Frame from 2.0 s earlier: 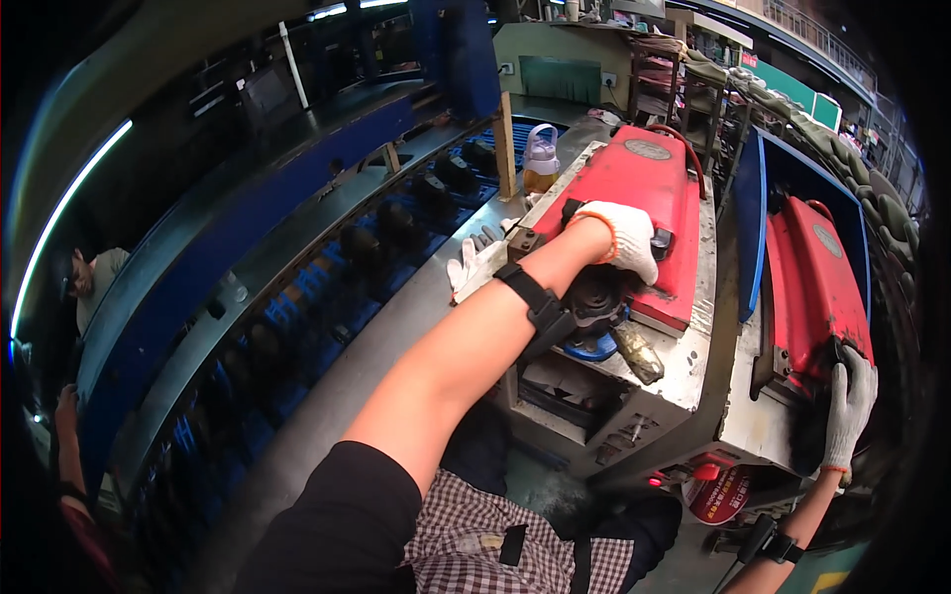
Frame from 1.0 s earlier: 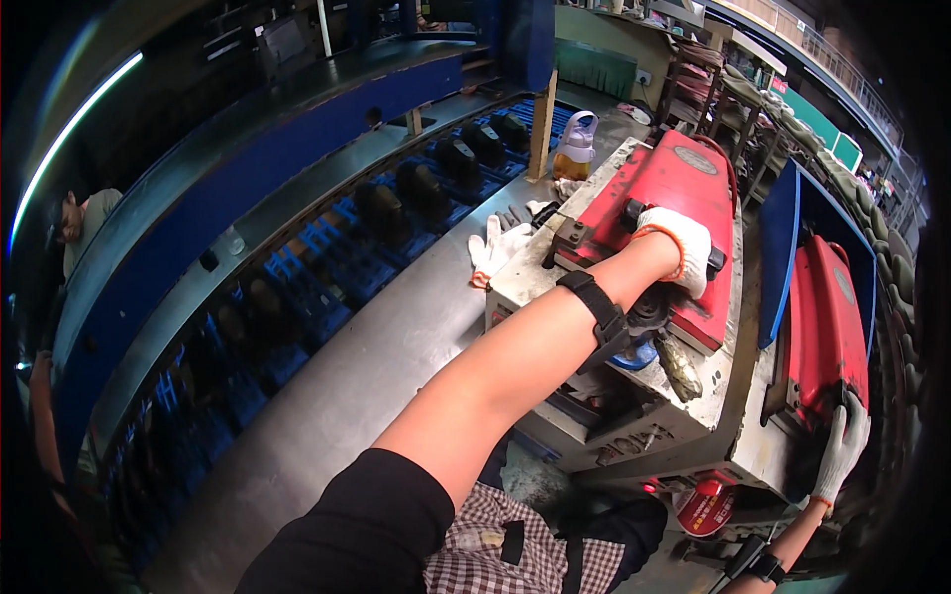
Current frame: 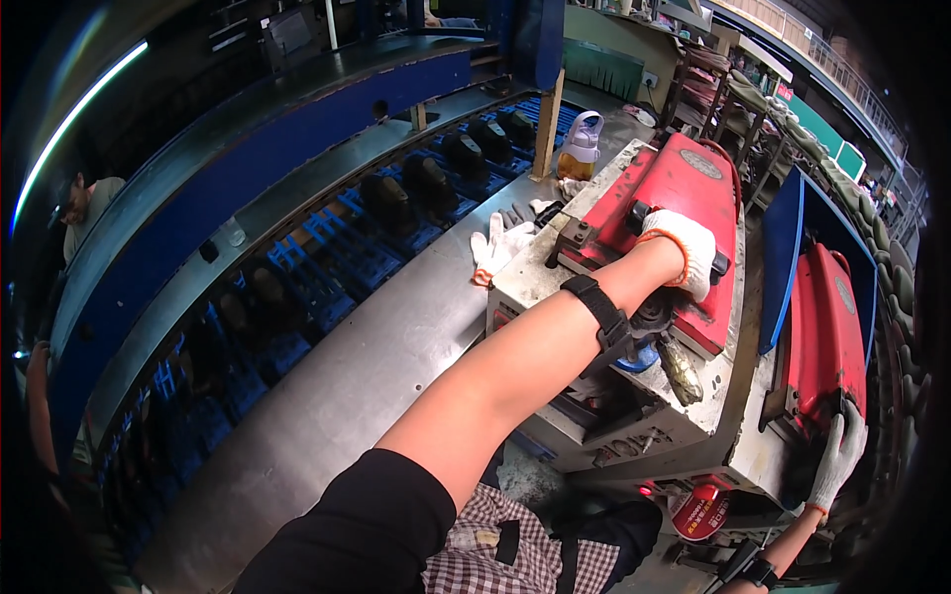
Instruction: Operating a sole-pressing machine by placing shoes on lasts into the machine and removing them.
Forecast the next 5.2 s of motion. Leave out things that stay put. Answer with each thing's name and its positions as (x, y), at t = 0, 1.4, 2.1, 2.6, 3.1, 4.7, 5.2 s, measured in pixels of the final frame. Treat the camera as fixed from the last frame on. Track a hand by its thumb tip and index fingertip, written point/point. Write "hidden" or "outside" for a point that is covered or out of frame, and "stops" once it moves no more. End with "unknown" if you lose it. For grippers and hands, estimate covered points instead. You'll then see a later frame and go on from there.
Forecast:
red press lid with black handle: (687, 211) hidden (686, 223) (676, 217) (689, 217) (527, 124) (679, 212)

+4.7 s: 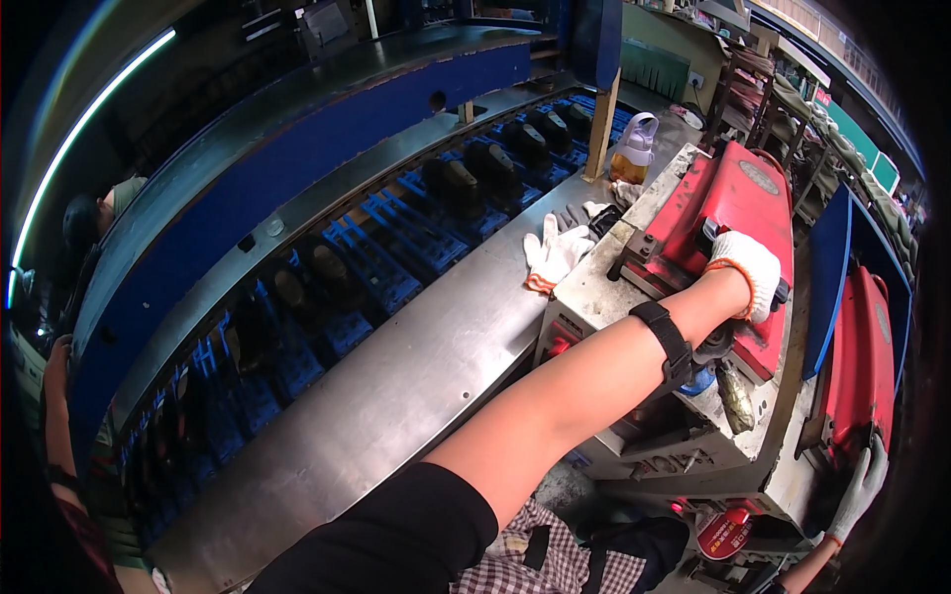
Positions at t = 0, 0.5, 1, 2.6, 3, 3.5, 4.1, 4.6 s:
red press lid with black handle: (739, 229) (827, 342) (829, 341) (835, 366) (879, 267) (871, 272) stops
black shoe on green last: hidden hidden hidden hidden hidden (801, 336) (599, 259) (577, 264)
left hand: (715, 288)/(711, 279) (822, 401)/(822, 392) (821, 401)/(821, 393) (856, 356)/(866, 334) (877, 347)/(894, 287) (759, 313)/(772, 329) (611, 249)/(606, 254) (610, 266)/(576, 236)

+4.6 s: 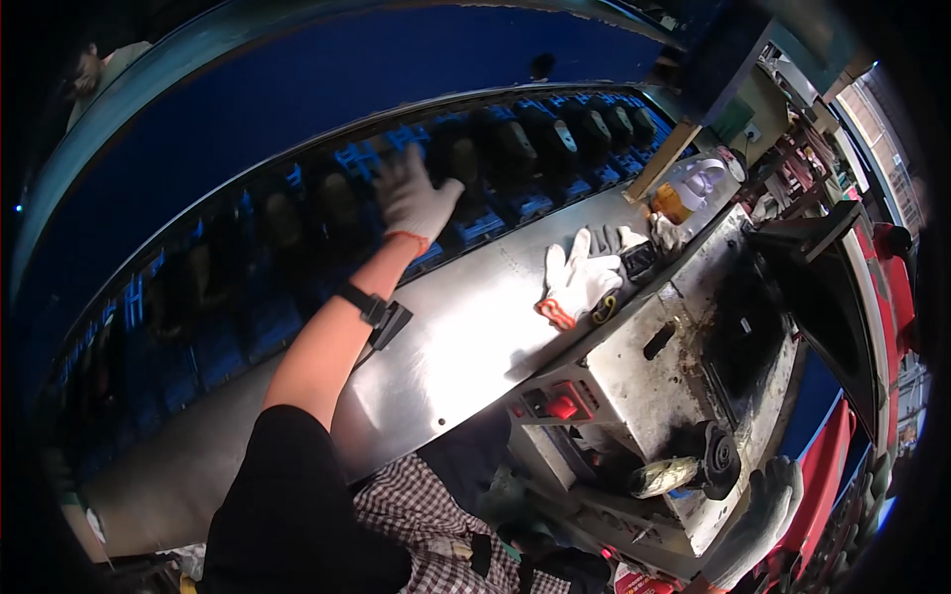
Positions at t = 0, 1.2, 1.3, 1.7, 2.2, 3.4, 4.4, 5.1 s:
red press lid with black handle: (862, 304) (862, 304) (862, 304) (871, 334) (815, 346) (775, 342) (767, 333) (767, 333)
red press lid with black handle: (820, 483) (820, 483) (820, 483) (820, 483) (820, 483) (820, 483) hidden (870, 436)
black shoe on green last: hidden (759, 410) (771, 412) (773, 327) (762, 367) hidden hidden hidden
black shoe on green last: hidden hidden hidden hidden hidden hidden (787, 498) (771, 507)
left hand: (456, 186)/(406, 145) (719, 345)/(719, 321) (742, 365)/(735, 318) unknown
right hand: (785, 487)/(792, 460) (789, 390)/(763, 348) (804, 387)/(776, 355) (744, 313)/(772, 308) (743, 417)/(755, 407) outside/(773, 590) (778, 518)/(803, 507) outside/(757, 580)

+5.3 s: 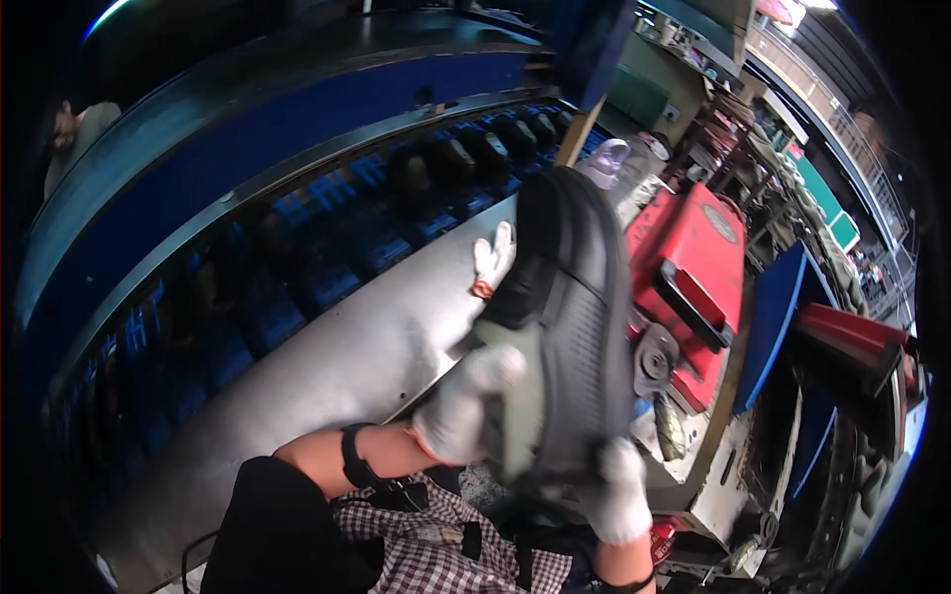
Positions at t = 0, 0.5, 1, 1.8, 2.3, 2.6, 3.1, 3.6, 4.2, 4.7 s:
red press lid with black handle: (854, 364) (854, 364) (854, 364) (854, 364) (854, 364) (854, 364) (854, 364) (847, 352) (785, 403) (783, 395)
locking lever with tape-wrapped handle: (747, 549) (747, 549) (747, 549) (747, 549) (747, 549) (747, 549) (747, 549) (747, 549) (744, 550) (769, 546)
black shoe on green last: (562, 327) (352, 203) (370, 202) (370, 202) hidden hidden hidden hidden hidden hidden
black shoe on green last: hidden hidden hidden (305, 249) (351, 286) (610, 383) (804, 445) (785, 408) hidden hidden
left hand: (512, 359)/(561, 336) (367, 198)/(338, 185) (314, 215)/(261, 206) (314, 239)/(304, 234) (315, 312)/(368, 298) (523, 495)/(554, 401) (882, 341)/(881, 293) (901, 336)/(895, 318) (788, 437)/(804, 411) (751, 448)/(773, 424)
right hand: (592, 449)/(593, 395) (554, 451)/(558, 430) (566, 451)/(545, 455) (554, 452)/(541, 440) (506, 466)/(501, 417) (552, 549)/(626, 431) (824, 445)/(826, 426) (769, 430)/(793, 407) (727, 541)/(741, 530) (778, 550)/(794, 539)

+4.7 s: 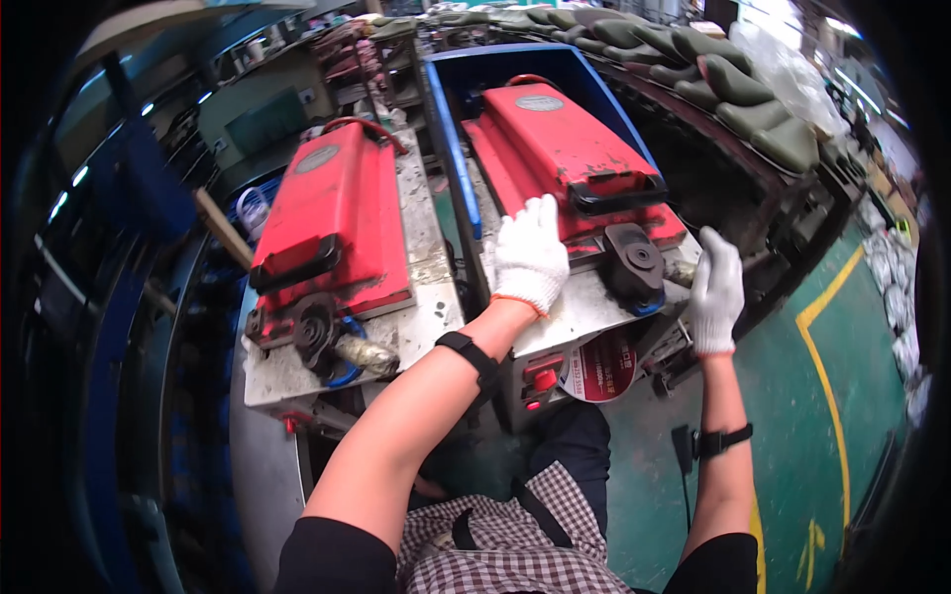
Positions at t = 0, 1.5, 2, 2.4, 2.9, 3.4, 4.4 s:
red press lid with black handle: (334, 218) (304, 226) (288, 231) (288, 230) (298, 234) (290, 230) (292, 226)
red press lid with black handle: (565, 156) (513, 166) stops
locking lever with tape-wrapped handle: (364, 353) (364, 353) (364, 353) (364, 353) (364, 353) (354, 353) (342, 389)
locking lever with tape-wrapped handle: (682, 272) hidden hidden hidden (667, 285) stops
left hand: (546, 237)/(542, 197) (364, 284)/(358, 290) (352, 280)/(352, 284) (356, 279)/(359, 283) (357, 265)/(347, 277) (354, 279)/(333, 291) (373, 277)/(350, 281)
right hand: (705, 258)/(708, 232) (283, 321)/(281, 296) unknown

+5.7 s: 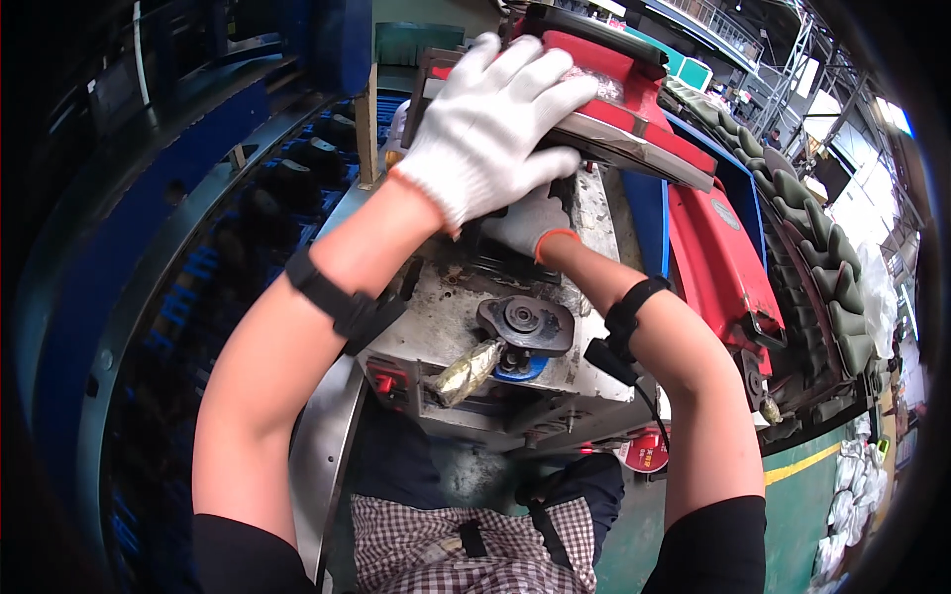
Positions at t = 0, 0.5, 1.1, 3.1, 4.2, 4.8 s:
red press lid with black handle: (594, 104) (560, 101) (560, 101) (560, 101) (578, 132) (546, 200)
black shoe on green last: (523, 208) (522, 211) (234, 316) hidden hidden hidden
black shoe on green last: hidden hidden hidden (367, 309) (524, 207) hidden
left hand: (558, 144)/(582, 71) (452, 253)/(435, 215) (240, 293)/(241, 300) (324, 342)/(355, 292) (613, 86)/(603, 77) (567, 270)/(535, 258)
right hand: (484, 226)/(517, 169) (575, 180)/(529, 190) (650, 273)/(629, 226) (398, 333)/(396, 269) (521, 222)/(546, 193) (470, 379)/(419, 355)

